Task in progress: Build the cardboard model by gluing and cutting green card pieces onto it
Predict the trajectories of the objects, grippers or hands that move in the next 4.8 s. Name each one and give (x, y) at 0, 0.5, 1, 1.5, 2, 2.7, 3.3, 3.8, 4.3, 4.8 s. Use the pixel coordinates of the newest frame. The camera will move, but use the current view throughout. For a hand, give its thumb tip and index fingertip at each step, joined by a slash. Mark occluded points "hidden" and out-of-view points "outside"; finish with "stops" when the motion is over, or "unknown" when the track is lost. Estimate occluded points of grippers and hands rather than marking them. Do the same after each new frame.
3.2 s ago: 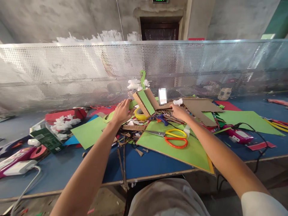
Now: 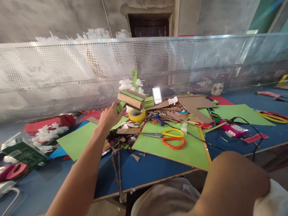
cardboard model with green curved stem: (130, 99) (132, 101) (129, 101) (131, 101) (144, 107) (147, 110) (147, 110) (147, 110) (142, 107) (145, 110)
blue hot glue gun: (158, 119) (158, 119) (157, 115) (163, 102) (162, 103) (161, 104) (160, 105) (159, 105) (156, 112) (158, 109)
left hand: (124, 109)/(118, 105) (124, 109)/(120, 103) (120, 108)/(116, 103) (122, 107)/(119, 101) (135, 110)/(134, 103) (138, 111)/(141, 104) (138, 111)/(141, 106) (138, 112)/(141, 106) (134, 111)/(134, 106) (137, 112)/(137, 106)

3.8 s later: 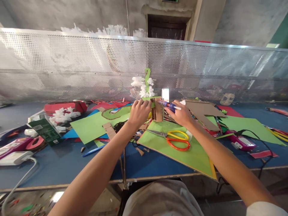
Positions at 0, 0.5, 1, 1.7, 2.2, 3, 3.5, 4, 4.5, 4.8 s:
cardboard model with green curved stem: (157, 109) (152, 105) (155, 108) (149, 103) (150, 102) (148, 102) stops
blue hot glue gun: (170, 106) (165, 113) (167, 109) (164, 113) (165, 111) (163, 114) (163, 114) (165, 113) (168, 112) (168, 112)
left hand: (148, 109)/(151, 104) (144, 108)/(145, 103) (147, 110)/(148, 104) (141, 106)/(141, 100) (142, 105)/(142, 99) (140, 104)/(140, 99) stops
right hand: (166, 108)/(169, 110) (161, 115)/(163, 115) (163, 111)/(166, 112) (161, 116)/(164, 115) (162, 114)/(164, 112) (160, 117)/(165, 118) (161, 117)/(165, 117) (163, 115)/(166, 115) (165, 115)/(166, 115) (164, 114)/(165, 112)

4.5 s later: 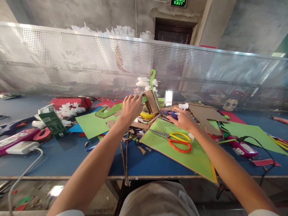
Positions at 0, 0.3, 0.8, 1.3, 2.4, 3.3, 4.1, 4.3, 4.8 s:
cardboard model with green curved stem: (151, 102) (152, 102) (156, 104) (155, 104) (158, 109) (162, 111) stops
blue hot glue gun: (171, 113) (171, 113) (174, 111) (174, 113) (176, 112) (180, 106) stops
left hand: (143, 104)/(143, 99) (144, 104)/(143, 99) (148, 107)/(149, 100) (147, 106)/(147, 100) (150, 110)/(152, 103) (154, 111)/(156, 104) stops
right hand: (168, 116)/(170, 116) (168, 116)/(168, 114) (169, 113)/(172, 113) (170, 115)/(171, 114) (172, 114)/(174, 113) (175, 108)/(178, 110) (175, 107)/(177, 108) stops

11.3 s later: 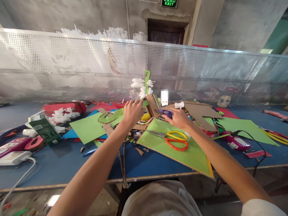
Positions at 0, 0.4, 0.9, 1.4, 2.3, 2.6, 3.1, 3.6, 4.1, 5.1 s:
cardboard model with green curved stem: (152, 106) (151, 105) (151, 105) (151, 104) (150, 103) (149, 102) (148, 102) (149, 102) (159, 109) (145, 97)
blue hot glue gun: (166, 113) (166, 114) (168, 111) (167, 112) (168, 112) (166, 114) (168, 112) (167, 113) (170, 108) (182, 108)
left hand: (144, 108)/(143, 102) (143, 108)/(143, 101) (143, 108)/(143, 102) (143, 107)/(142, 101) (142, 107)/(141, 101) (141, 106)/(140, 100) (141, 106)/(140, 100) (140, 106)/(140, 99) (151, 111)/(152, 103) (136, 102)/(132, 97)
right hand: (163, 115)/(163, 112) (163, 116)/(166, 116) (165, 113)/(167, 113) (164, 114)/(167, 114) (165, 115)/(167, 114) (164, 116)/(167, 115) (165, 115)/(167, 114) (165, 115)/(166, 113) (167, 110)/(170, 111) (176, 117)/(178, 116)

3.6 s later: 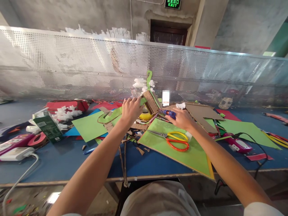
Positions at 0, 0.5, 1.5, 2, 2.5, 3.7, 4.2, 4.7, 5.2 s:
cardboard model with green curved stem: (150, 102) (160, 109) (147, 97) (147, 98) (149, 101) (151, 101) (156, 104) (157, 110) (160, 108)
blue hot glue gun: (170, 113) (173, 108) (185, 109) (173, 118) stops
green card strip: hidden hidden hidden hidden hidden (173, 112) (178, 96) (162, 105) (166, 95)
left hand: (142, 105)/(142, 99) (152, 111)/(153, 103) (138, 101)/(134, 96) (138, 102)/(135, 98) (140, 105)/(137, 100) (143, 106)/(139, 100) (148, 107)/(145, 102) (153, 110)/(152, 104) (152, 110)/(151, 105)
right hand: (166, 116)/(167, 114) (169, 110)/(171, 111) (177, 117)/(179, 116) (168, 115)/(173, 121) (174, 135)/(173, 130) (180, 109)/(180, 108) (182, 104)/(180, 103) (168, 114)/(162, 114) (174, 105)/(175, 104)

